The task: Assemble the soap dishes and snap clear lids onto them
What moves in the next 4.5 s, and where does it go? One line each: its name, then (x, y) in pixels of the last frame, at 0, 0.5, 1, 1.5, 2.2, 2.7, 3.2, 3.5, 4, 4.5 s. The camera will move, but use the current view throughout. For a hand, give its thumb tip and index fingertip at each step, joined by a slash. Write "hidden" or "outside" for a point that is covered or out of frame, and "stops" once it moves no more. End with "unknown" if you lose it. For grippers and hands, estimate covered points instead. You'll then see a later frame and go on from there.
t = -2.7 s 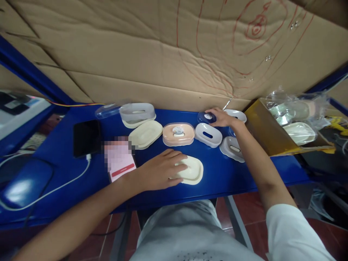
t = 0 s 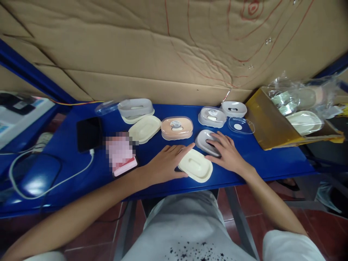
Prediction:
peach soap dish insert: (177, 128) (177, 128) (177, 128) (177, 128) (177, 128) (177, 128) (177, 128) (177, 128) (177, 128) (175, 119)
gray soap dish insert: (209, 142) (192, 153) (189, 154) (191, 152) (191, 153) (190, 154) (191, 157) (191, 157) (194, 156) (202, 123)
cream soap dish base: (195, 165) (191, 165) (187, 166) (190, 164) hidden hidden hidden hidden hidden hidden
clear lid with sticker: (177, 125) (177, 125) (177, 125) (177, 125) (177, 125) (177, 125) (177, 125) (177, 125) (177, 125) (175, 116)
clear lid with sticker: (241, 126) (241, 126) (241, 126) (239, 128) (201, 146) (191, 151) (191, 154) (191, 154) (194, 153) (202, 121)
left hand: (185, 171)/(193, 145) (183, 165)/(185, 139) (157, 142)/(159, 135) (179, 164)/(183, 158) (180, 165)/(190, 143) (182, 167)/(188, 144) (182, 169)/(189, 146) (181, 170)/(189, 147) (181, 166)/(189, 147) (169, 142)/(171, 131)
right hand: (208, 155)/(206, 142) (195, 167)/(187, 157) (192, 169)/(182, 160) (239, 135)/(237, 131) (209, 130)/(203, 130) (199, 165)/(189, 149) (199, 170)/(190, 153) (198, 172)/(189, 154) (200, 169)/(195, 144) (209, 131)/(211, 115)

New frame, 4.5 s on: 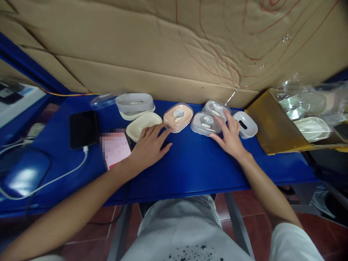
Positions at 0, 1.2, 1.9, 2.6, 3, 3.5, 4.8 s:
gray soap dish insert: (245, 125) (202, 148) (183, 154) (189, 160) (189, 160) (237, 134) (242, 128)
gray soap dish insert: (135, 103) (135, 103) (135, 103) (135, 103) (135, 103) (135, 102) (204, 152)
cream soap dish base: (143, 126) (181, 156) (182, 166) hidden hidden hidden hidden
cream soap dish base: (136, 115) (136, 115) (136, 115) (136, 115) (136, 115) (142, 112) (188, 161)
clear lid with sticker: hidden (235, 118) (238, 117) (190, 158) (188, 158) (238, 131) (244, 125)
left hand: (170, 142)/(173, 130) (177, 169)/(185, 143) (172, 168)/(182, 145) (179, 173)/(187, 139) (178, 173)/(189, 142) (144, 121)/(142, 105) (176, 164)/(185, 150)
right hand: (213, 133)/(216, 115) (205, 162)/(198, 151) (237, 129)/(237, 119) (197, 177)/(193, 153) (192, 175)/(185, 153) (240, 144)/(240, 130) (214, 170)/(206, 158)

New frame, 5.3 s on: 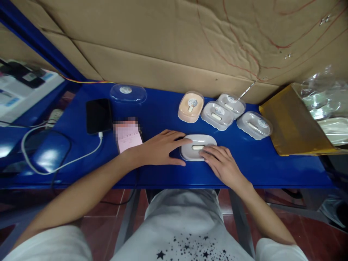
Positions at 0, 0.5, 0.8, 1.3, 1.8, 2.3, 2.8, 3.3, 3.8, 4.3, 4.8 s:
peach soap dish insert: (191, 107) (191, 107) (191, 107) (191, 107) (191, 107) (191, 107) (186, 107) (169, 114) stops
gray soap dish insert: (217, 115) (217, 115) (217, 115) (217, 115) (217, 115) (217, 115) (213, 117) (205, 119) stops
gray soap dish insert: (198, 146) (197, 149) (199, 149) (208, 149) (204, 149) (221, 149) stops
clear lid with sticker: (192, 104) (192, 104) (192, 104) (192, 104) (192, 104) (192, 104) (184, 103) (163, 102) (163, 95) stops
clear lid with sticker: (232, 102) (232, 102) (232, 102) (232, 102) (232, 102) (232, 102) (232, 102) (232, 102) (234, 105) (264, 105) (264, 105)
clear lid with sticker: (218, 112) (218, 112) (218, 112) (218, 112) (218, 112) (218, 112) (214, 113) (208, 104) (203, 100) stops
clear lid with sticker: (257, 123) (257, 123) (257, 123) (257, 123) (257, 123) (257, 123) (257, 123) (257, 123) (257, 123) (257, 118) (257, 110)
clear lid with sticker: (128, 93) (136, 97) (165, 116) (203, 144) (199, 145) (210, 140) stops
left hand: (183, 163)/(191, 142) (143, 108)/(141, 91) (167, 128)/(169, 110) (205, 158)/(204, 136) (190, 161)/(194, 139) (204, 144)/(206, 124) (187, 118)/(187, 104) (169, 106)/(169, 101) (170, 120)/(172, 111) (169, 123)/(173, 120) (190, 147)/(197, 132)
right hand: (206, 162)/(198, 154) (205, 163)/(201, 151) (206, 162)/(205, 147) (210, 160)/(213, 142) (210, 160)/(209, 145) (230, 127)/(225, 114) (216, 128)/(217, 111) (217, 111)/(212, 103) (232, 111)/(232, 100) unknown

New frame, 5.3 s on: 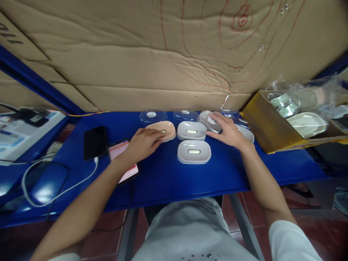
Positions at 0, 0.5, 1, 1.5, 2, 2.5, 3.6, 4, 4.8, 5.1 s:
peach soap dish insert: (162, 131) (161, 130) (160, 125) (160, 127) (164, 121) (151, 126) stops
gray soap dish insert: (210, 123) (211, 121) (218, 113) (220, 114) (220, 114) (220, 114) hidden hidden hidden hidden
gray soap dish insert: (191, 130) (191, 130) (191, 130) (189, 130) (190, 129) (201, 114) stops
gray soap dish insert: (245, 135) (245, 135) (245, 135) (245, 135) (245, 135) (233, 136) (225, 114) stops
gray soap dish insert: (194, 152) (194, 152) (194, 152) (194, 152) (194, 152) (194, 152) (185, 134) (183, 133) (198, 136) (211, 146)
cream soap dish base: hidden hidden hidden hidden hidden hidden (219, 153) (224, 150) (238, 148) (238, 148)
cream soap dish base: hidden hidden hidden hidden hidden hidden (191, 164) (188, 168) (178, 169) (188, 166)
cream soap dish base: hidden hidden (164, 138) (164, 138) (163, 136) (152, 137) (159, 139) stops
clear lid with sticker: (210, 120) (228, 113) hidden hidden hidden hidden hidden hidden hidden hidden
left hand: (161, 140)/(166, 135) (160, 135)/(163, 132) (154, 127)/(157, 125) (159, 134)/(159, 134) (162, 143)/(168, 135) (162, 148)/(169, 148) (172, 132)/(179, 131) (178, 187)/(184, 178) (171, 182)/(173, 176) (177, 179)/(184, 161)
right hand: (207, 133)/(207, 116) (208, 129)/(206, 123) (227, 113)/(226, 108) (195, 138)/(190, 132) (197, 134)/(193, 130) (223, 122)/(219, 120) (214, 125)/(207, 120) (232, 162)/(224, 155) (204, 148)/(200, 141) (220, 163)/(215, 151)

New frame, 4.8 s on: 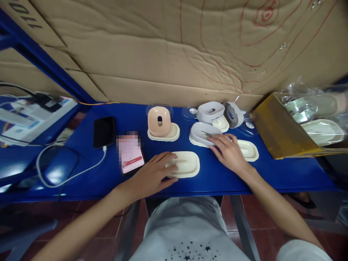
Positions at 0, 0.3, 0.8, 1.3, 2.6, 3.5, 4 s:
gray soap dish insert: (205, 133) (218, 145) (192, 162) stops
cream soap dish base: (183, 165) (193, 163) (192, 175) hidden hidden hidden hidden
clear lid with sticker: (249, 127) (249, 127) (249, 127) (246, 123) hidden (194, 160) (194, 161)
left hand: (175, 177)/(178, 172) (181, 175)/(190, 158) (180, 175)/(183, 166) (181, 170)/(183, 164) (182, 174)/(188, 158) (182, 175)/(188, 159) (181, 173)/(188, 159)
right hand: (211, 146)/(207, 139) (227, 163)/(223, 151) (204, 177)/(194, 167) (237, 123)/(242, 113) unknown

